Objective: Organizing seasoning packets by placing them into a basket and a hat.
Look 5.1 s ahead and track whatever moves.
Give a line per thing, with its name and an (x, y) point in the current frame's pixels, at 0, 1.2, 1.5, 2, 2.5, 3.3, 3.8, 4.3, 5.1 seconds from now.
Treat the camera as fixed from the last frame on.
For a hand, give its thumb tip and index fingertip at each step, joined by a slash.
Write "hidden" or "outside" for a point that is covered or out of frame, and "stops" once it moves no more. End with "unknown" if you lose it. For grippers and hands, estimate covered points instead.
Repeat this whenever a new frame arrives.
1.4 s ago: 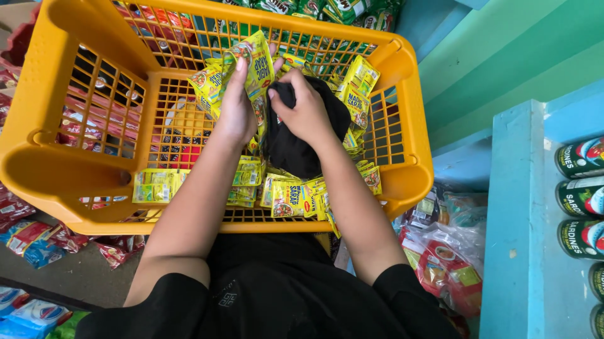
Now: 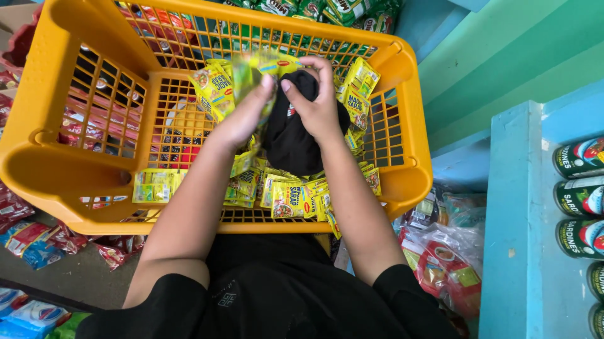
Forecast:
strip of yellow seasoning packets: (257, 73) (261, 74) (254, 75) (247, 74) (246, 74) (244, 72) (250, 74) stops
left hand: (266, 80)/(277, 79) (258, 69)/(292, 63) (238, 64)/(281, 61) (222, 61)/(263, 50) (220, 60)/(261, 48) (211, 58)/(252, 41) (228, 60)/(260, 45) (248, 67)/(273, 53) (253, 70)/(278, 63)
right hand: (287, 87)/(301, 62) (281, 87)/(292, 78) (260, 112)/(265, 97) (255, 118)/(259, 100) (254, 117)/(261, 102) (261, 111)/(270, 98) (272, 98)/(283, 85) (273, 97)/(283, 84) (262, 101)/(272, 88)

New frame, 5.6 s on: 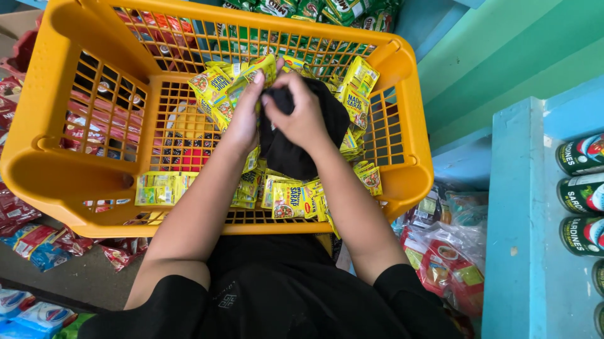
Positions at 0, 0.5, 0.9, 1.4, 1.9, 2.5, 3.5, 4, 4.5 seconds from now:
left hand: (261, 71)/(280, 66) (266, 66)/(291, 69) (258, 75)/(279, 60) (260, 65)/(285, 68) (268, 68)/(291, 70) (265, 68)/(283, 64) (273, 91)/(289, 106) (227, 59)/(272, 54) (270, 85)/(287, 82)
right hand: (263, 102)/(273, 87) (263, 101)/(273, 87) (255, 110)/(263, 95) (257, 105)/(264, 95) (261, 104)/(267, 92) (263, 101)/(269, 88) (275, 91)/(282, 79) (275, 96)/(280, 72) (275, 95)/(285, 78)

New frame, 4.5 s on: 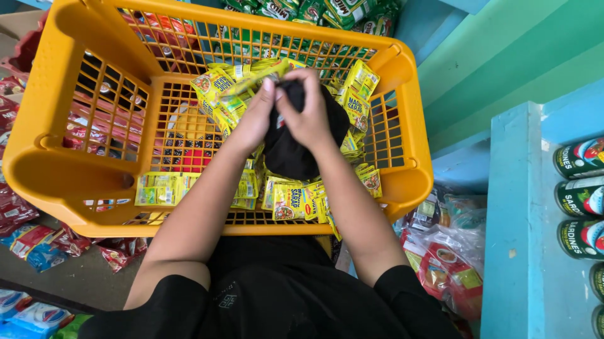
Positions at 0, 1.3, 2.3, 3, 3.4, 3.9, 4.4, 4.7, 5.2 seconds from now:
left hand: (271, 84)/(287, 81) (267, 81)/(292, 78) (263, 70)/(283, 68) (256, 67)/(279, 66) (260, 59)/(285, 60) (245, 71)/(282, 59) (241, 68)/(279, 56) (223, 69)/(260, 75) (222, 66)/(262, 53)
right hand: (276, 93)/(286, 77) (290, 83)/(299, 73) (284, 87)/(297, 65) (270, 96)/(281, 76) (279, 88)/(289, 73) (276, 91)/(283, 73) (275, 91)/(283, 73) (252, 117)/(254, 90) (257, 119)/(267, 91)

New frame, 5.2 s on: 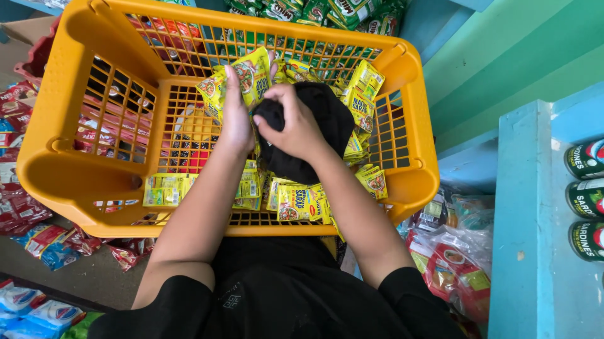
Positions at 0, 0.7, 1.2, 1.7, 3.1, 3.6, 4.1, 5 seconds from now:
strip of yellow seasoning packets: (251, 76) (250, 76) (251, 77) (251, 76) (251, 78) (264, 75) (258, 63) (263, 64)
left hand: (225, 70)/(265, 57) (223, 68)/(264, 54) (222, 69)/(266, 56) (226, 71)/(264, 56) (222, 69)/(262, 53) (263, 73)/(283, 74) (257, 77)/(284, 79) (273, 84)/(288, 81)
right hand: (260, 122)/(270, 94) (266, 111)/(276, 87) (263, 116)/(272, 91) (261, 123)/(262, 100) (270, 110)/(278, 82) (288, 88)/(301, 75) (264, 119)/(267, 93) (284, 97)/(297, 75)

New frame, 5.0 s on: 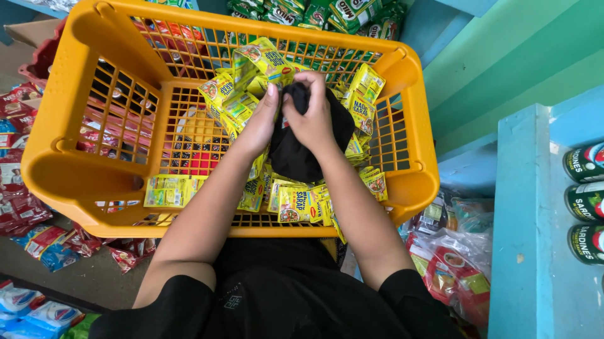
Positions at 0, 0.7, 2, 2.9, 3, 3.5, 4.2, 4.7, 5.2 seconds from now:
strip of yellow seasoning packets: (263, 65) (265, 68) (259, 67) (245, 69) stops
left hand: (274, 85)/(288, 83) (296, 96)/(292, 73) (284, 102)/(289, 88) (253, 74)/(273, 72) (262, 75)/(279, 80) (264, 79)/(278, 81) (261, 74)/(278, 81) (266, 77)/(278, 77) (261, 73)/(283, 76)
right hand: (284, 98)/(298, 76) (323, 76)/(319, 71) (301, 90)/(307, 71) (268, 104)/(270, 83) (275, 98)/(281, 77) (270, 102)/(277, 81) (263, 109)/(270, 82) (269, 102)/(276, 78) (267, 104)/(274, 79)

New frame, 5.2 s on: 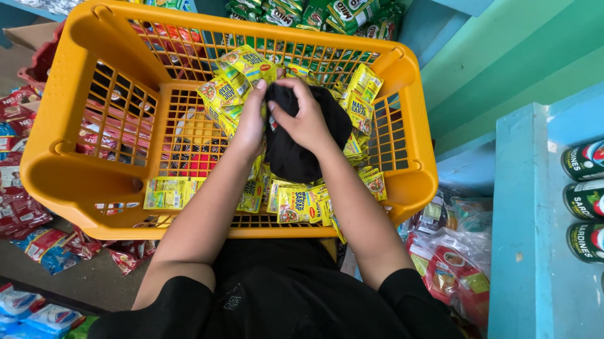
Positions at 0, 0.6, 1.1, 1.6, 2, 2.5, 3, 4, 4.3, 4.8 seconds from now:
strip of yellow seasoning packets: (247, 68) (244, 68) (245, 68) (246, 69) (247, 68) (247, 67) (243, 68) (271, 74) (264, 70) (259, 70)
left hand: (262, 75)/(283, 78) (257, 74)/(282, 77) (257, 74)/(281, 76) (257, 74)/(280, 78) (262, 74)/(286, 78) (260, 76)/(281, 77) (252, 75)/(272, 69) (285, 85)/(286, 80) (263, 86)/(293, 83) (251, 80)/(278, 65)
right hand: (268, 106)/(275, 81) (259, 118)/(263, 93) (260, 116)/(264, 93) (259, 119)/(263, 96) (264, 113)/(269, 91) (262, 113)/(267, 92) (260, 122)/(262, 98) (288, 89)/(299, 75) (266, 109)/(273, 90) (260, 116)/(265, 96)

